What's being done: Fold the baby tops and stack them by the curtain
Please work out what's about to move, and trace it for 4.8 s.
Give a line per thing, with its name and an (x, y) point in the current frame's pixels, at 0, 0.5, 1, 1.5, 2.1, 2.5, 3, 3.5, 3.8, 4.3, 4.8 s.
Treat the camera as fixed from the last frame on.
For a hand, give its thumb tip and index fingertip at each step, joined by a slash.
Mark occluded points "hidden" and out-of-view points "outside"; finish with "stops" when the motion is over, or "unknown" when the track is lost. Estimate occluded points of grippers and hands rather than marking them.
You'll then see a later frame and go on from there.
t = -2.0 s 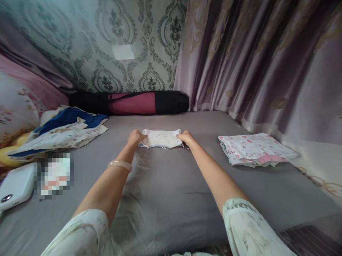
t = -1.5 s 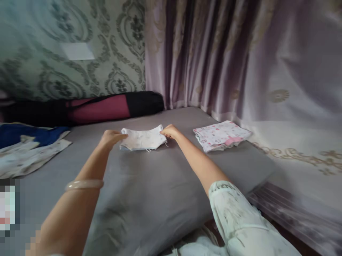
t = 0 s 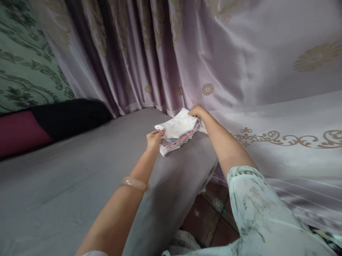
folded white baby top with blue trim: (177, 127) (177, 128) (176, 129) (171, 131) stops
left hand: (167, 128)/(164, 133) (165, 133)/(164, 137) (164, 133)/(160, 132) (173, 141)/(168, 133) (158, 147)/(154, 140) (134, 159)/(131, 151) (87, 179)/(85, 171) (53, 197)/(55, 186) outside/(1, 228) unknown
right hand: (190, 117)/(190, 117) (190, 118)/(190, 119) (189, 116)/(188, 116) (178, 122)/(178, 121) (171, 124)/(171, 121) (162, 131)/(161, 128) unknown

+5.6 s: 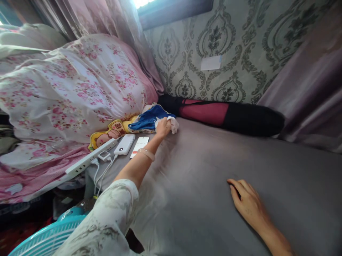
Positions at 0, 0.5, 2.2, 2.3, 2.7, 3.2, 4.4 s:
cream baby top with small print: (170, 125) hidden (232, 157) (234, 161) (231, 162) (229, 164) (242, 171)
right hand: (232, 187)/(226, 182) (231, 187)/(226, 182) (253, 146)/(244, 144) (250, 147)/(241, 146) (247, 149)/(239, 145) (247, 152)/(245, 146) (253, 163)/(254, 157)

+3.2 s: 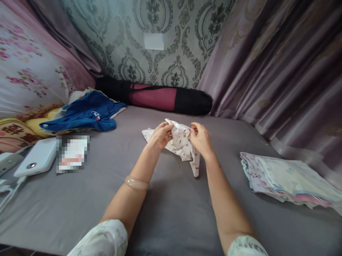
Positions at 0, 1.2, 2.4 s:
cream baby top with small print: (179, 142) (188, 145) (184, 142)
left hand: (176, 124)/(171, 125) (187, 139)/(191, 129) (162, 130)/(165, 130)
right hand: (190, 128)/(189, 124) (195, 136)/(195, 132) (196, 131)/(196, 130)

